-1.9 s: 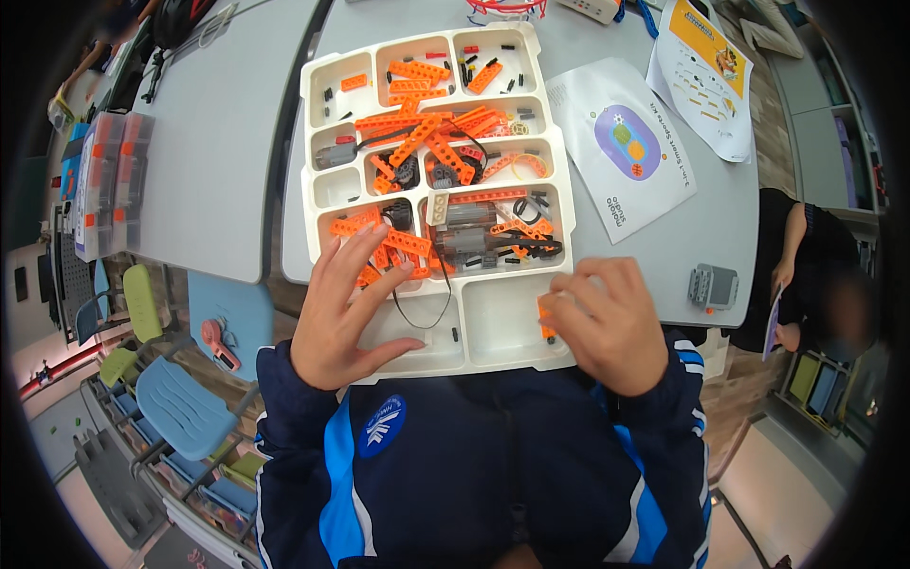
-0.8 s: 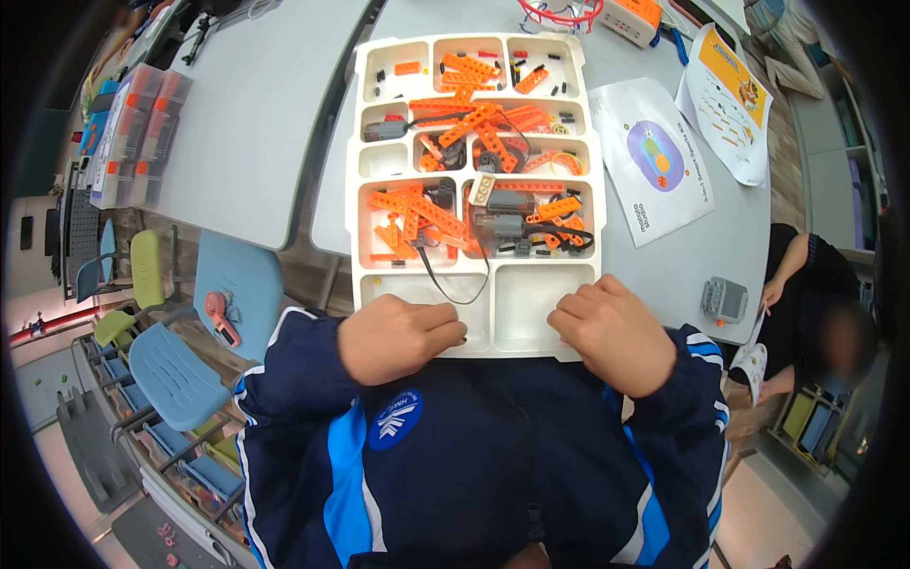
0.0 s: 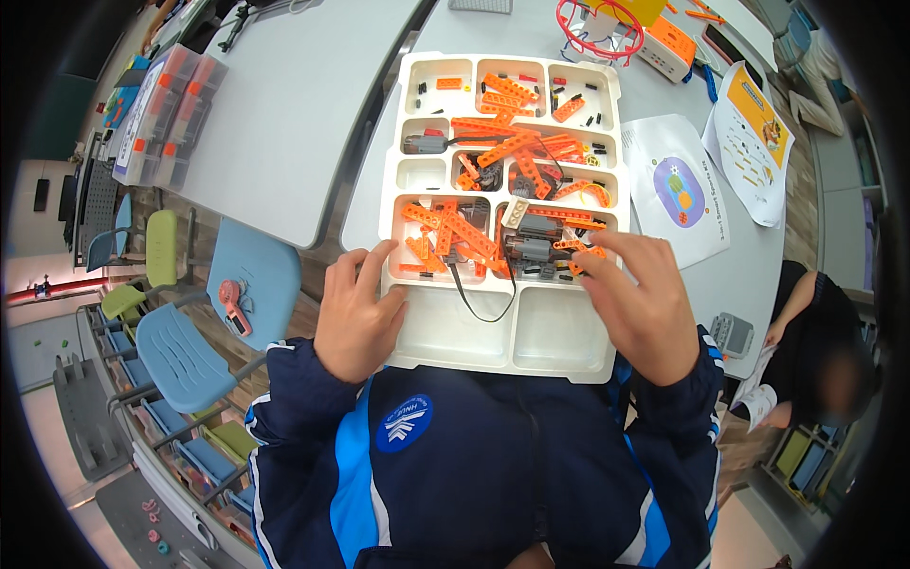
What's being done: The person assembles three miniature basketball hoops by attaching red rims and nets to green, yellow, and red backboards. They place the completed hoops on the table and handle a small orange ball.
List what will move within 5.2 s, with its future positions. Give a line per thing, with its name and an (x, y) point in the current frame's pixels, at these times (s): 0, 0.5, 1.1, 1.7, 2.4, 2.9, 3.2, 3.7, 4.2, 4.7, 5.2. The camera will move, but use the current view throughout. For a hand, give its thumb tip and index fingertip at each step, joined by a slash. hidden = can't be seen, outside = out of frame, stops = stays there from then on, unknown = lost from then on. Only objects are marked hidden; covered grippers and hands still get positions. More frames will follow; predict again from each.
white compartment tray of parts: (505, 211) (509, 208) (495, 190) (419, 154) (449, 161) stops
gray controller block: (731, 334) (731, 334) (731, 334) (731, 334) (724, 354) (615, 340) (438, 236) (353, 176) (353, 172) (451, 70) (527, 69)
left hand: (396, 308)/(395, 298) (398, 296)/(403, 286) (344, 230)/(359, 205) (306, 191)/(311, 167) (301, 187)/(298, 162) (610, 388)/(646, 311) (469, 279)/(441, 185) (367, 232)/(364, 137) (365, 232)/(362, 137) (458, 145)/(465, 30) (519, 110)/(536, 41)
right hand: (601, 285)/(590, 262) (606, 324)/(608, 299) (547, 340)/(548, 294) (716, 360)/(756, 342) (756, 374)/(740, 320) (670, 309)/(604, 293) (657, 328)/(588, 303) (662, 302)/(619, 300) (654, 297)/(620, 297) (648, 293)/(622, 293) (639, 302)/(621, 297)

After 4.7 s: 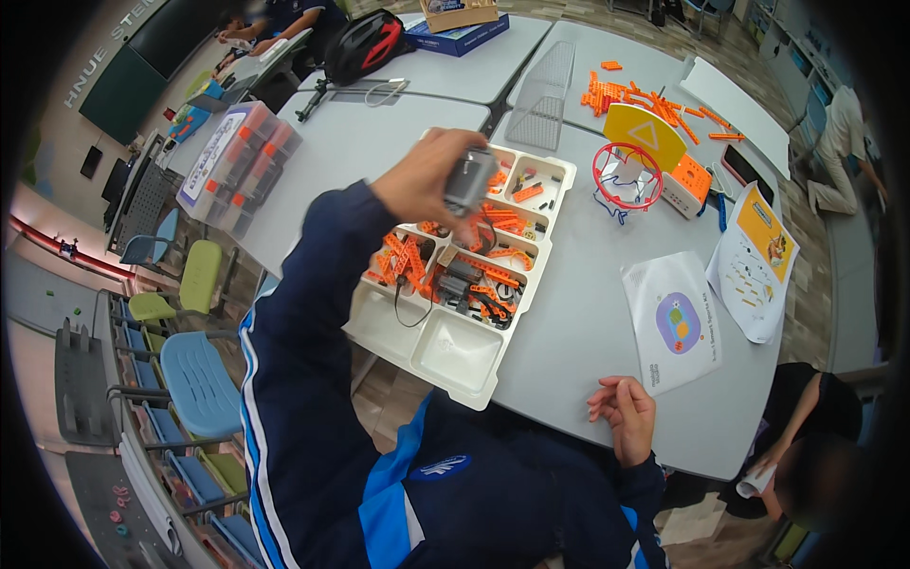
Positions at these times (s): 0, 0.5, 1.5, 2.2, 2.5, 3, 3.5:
gray controller block: (469, 179) (535, 183) (438, 157) (483, 157) (484, 166) (458, 289) (468, 283)
left hand: (467, 241)/(483, 147) (526, 219)/(546, 158) (428, 194)/(448, 134) (478, 200)/(494, 132) (486, 207)/(499, 140) (458, 342)/(475, 250) (465, 333)/(489, 253)

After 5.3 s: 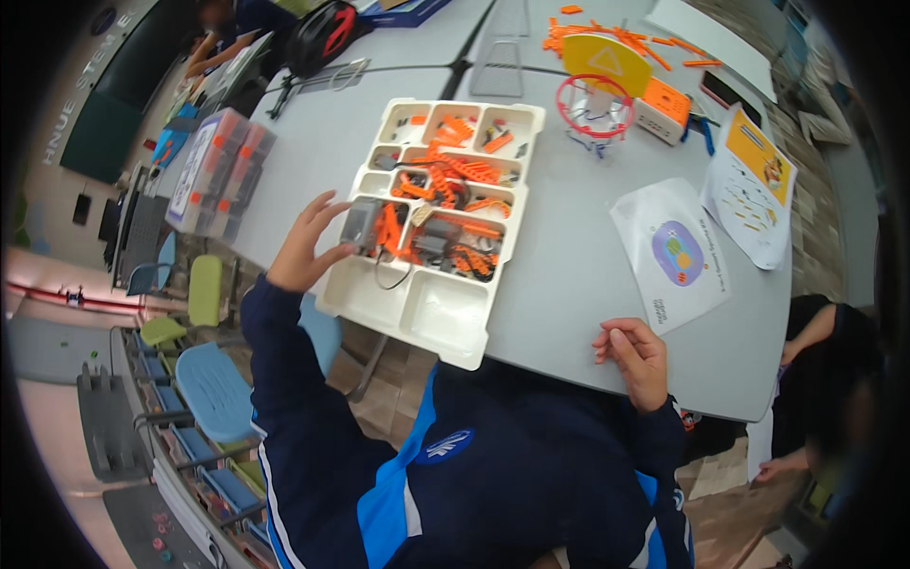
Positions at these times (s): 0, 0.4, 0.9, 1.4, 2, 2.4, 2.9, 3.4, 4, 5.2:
left hand: (347, 256)/(343, 206) (454, 383)/(481, 345) (548, 370)/(575, 351) (559, 358)/(579, 337) (574, 364)/(592, 342) (574, 367)/(581, 342) (576, 362)/(582, 347) (579, 364)/(583, 346) (582, 369)/(587, 348) (571, 344)/(568, 323)
right hand: (616, 331)/(602, 325) (592, 324)/(577, 320) (590, 334)/(579, 328) (588, 324)/(579, 319) (576, 315)/(575, 288) (572, 334)/(567, 304) (569, 342)/(561, 313) (571, 344)/(564, 317) (575, 347)/(567, 318) (761, 428)/(766, 422)

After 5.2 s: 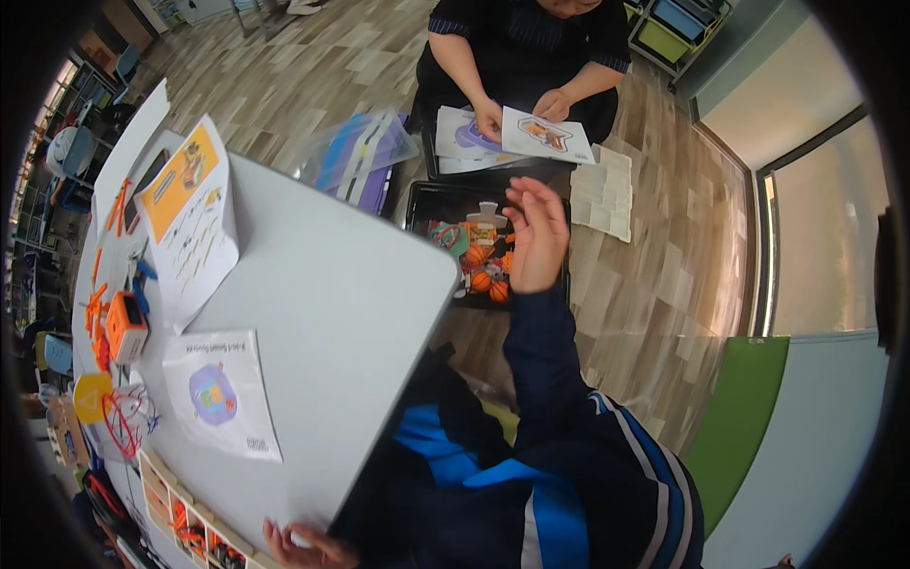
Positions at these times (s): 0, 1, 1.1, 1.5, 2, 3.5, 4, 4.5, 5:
mini basketball hoop with green backboard: (451, 239) (474, 232) (476, 223) (436, 278) (242, 489) (222, 555) (142, 506) (120, 470) (122, 466)
mini basketball hoop with yellow backboard: (109, 410) (109, 410) (109, 410) (109, 410) (109, 410) (109, 410) (109, 410) (109, 410) (127, 378)
white sports kit booklet: (218, 394) (218, 394) (218, 394) (218, 394) (218, 394) (218, 394) (218, 394) (274, 386) (269, 394)
left hand: (294, 524)/(270, 527) (303, 517)/(295, 523) (303, 515)/(295, 519) (305, 534)/(269, 515) (236, 521)/(252, 491) outside/(182, 567) (131, 532)/(121, 509) (112, 494)/(101, 471) (114, 484)/(104, 465)
right hand: (519, 208)/(516, 194) (472, 237)/(474, 231) (480, 233)/(478, 223) (633, 379)/(603, 293) (306, 479)/(267, 472) (277, 523)/(280, 541) (235, 490)/(209, 466) (225, 435)/(196, 387) (111, 357)/(111, 347)

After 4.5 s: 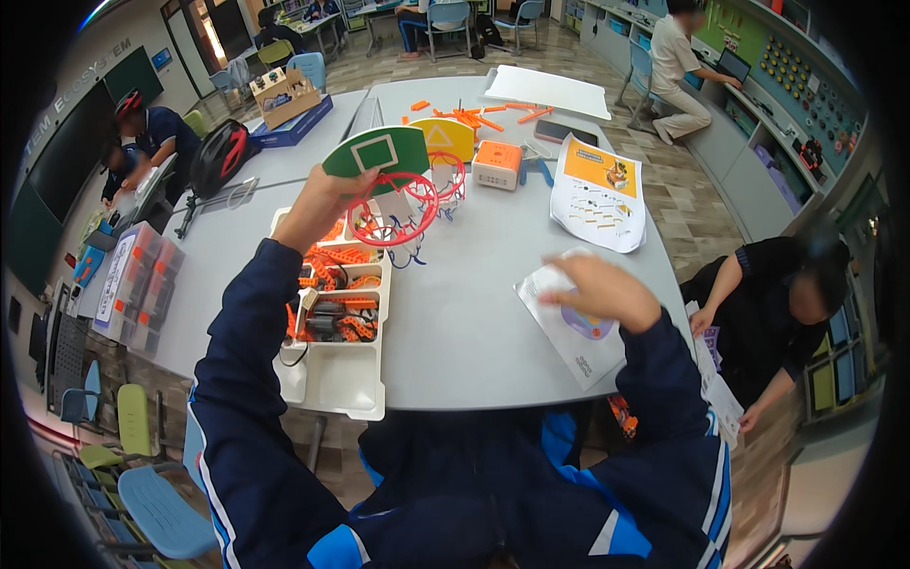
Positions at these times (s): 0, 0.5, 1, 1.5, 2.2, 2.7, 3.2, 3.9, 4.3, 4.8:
mini basketball hoop with green backboard: (382, 178) (366, 176) (429, 186) (423, 187) (373, 190) (304, 166) hidden hidden hidden (258, 170)
mini basketball hoop with yellow backboard: (444, 158) (452, 173) (513, 185) (501, 187) (520, 190) stops
left hand: (374, 169)/(380, 153) (359, 168)/(366, 155) (424, 179)/(428, 168) (418, 181)/(420, 174) (365, 180)/(372, 174) (310, 167)/(313, 170) unknown
right hand: (537, 294)/(539, 255) (467, 153)/(469, 149) (526, 167)/(524, 162) (516, 167)/(512, 167) (726, 283)/(727, 246) (654, 411)/(652, 412) (584, 418)/(588, 415) (584, 408)/(584, 406) (587, 404)/(586, 401) (585, 398)/(584, 395)

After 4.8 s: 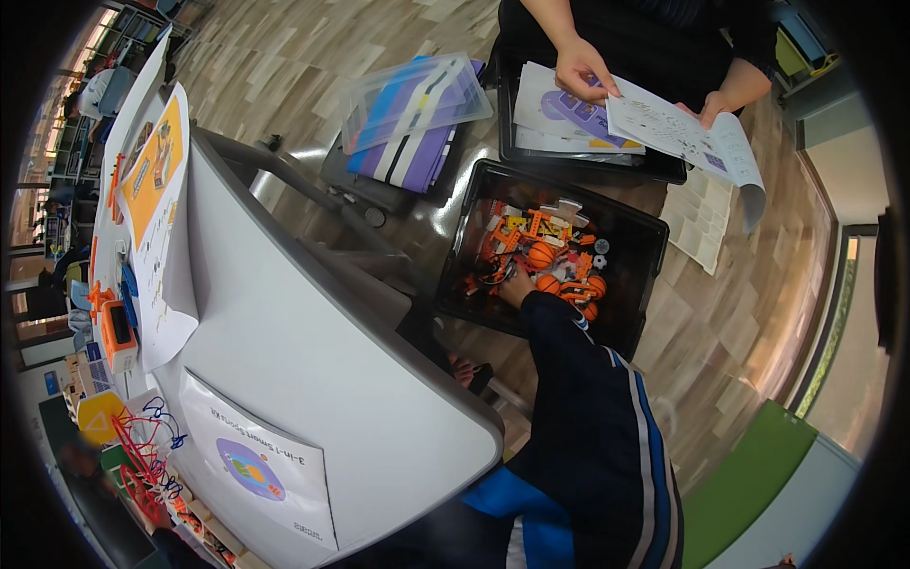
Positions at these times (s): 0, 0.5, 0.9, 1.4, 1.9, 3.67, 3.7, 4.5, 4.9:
mini basketball hoop with green backboard: (128, 477) (127, 478) (140, 483) (139, 469) (140, 467) hidden hidden hidden outside
round white hoop base: hidden hidden hidden hidden hidden outside outside outside (199, 553)
right hand: (504, 283)/(502, 277) (519, 285)/(517, 270) (503, 273)/(507, 270) (523, 259)/(525, 261) (540, 275)/(544, 275) unknown

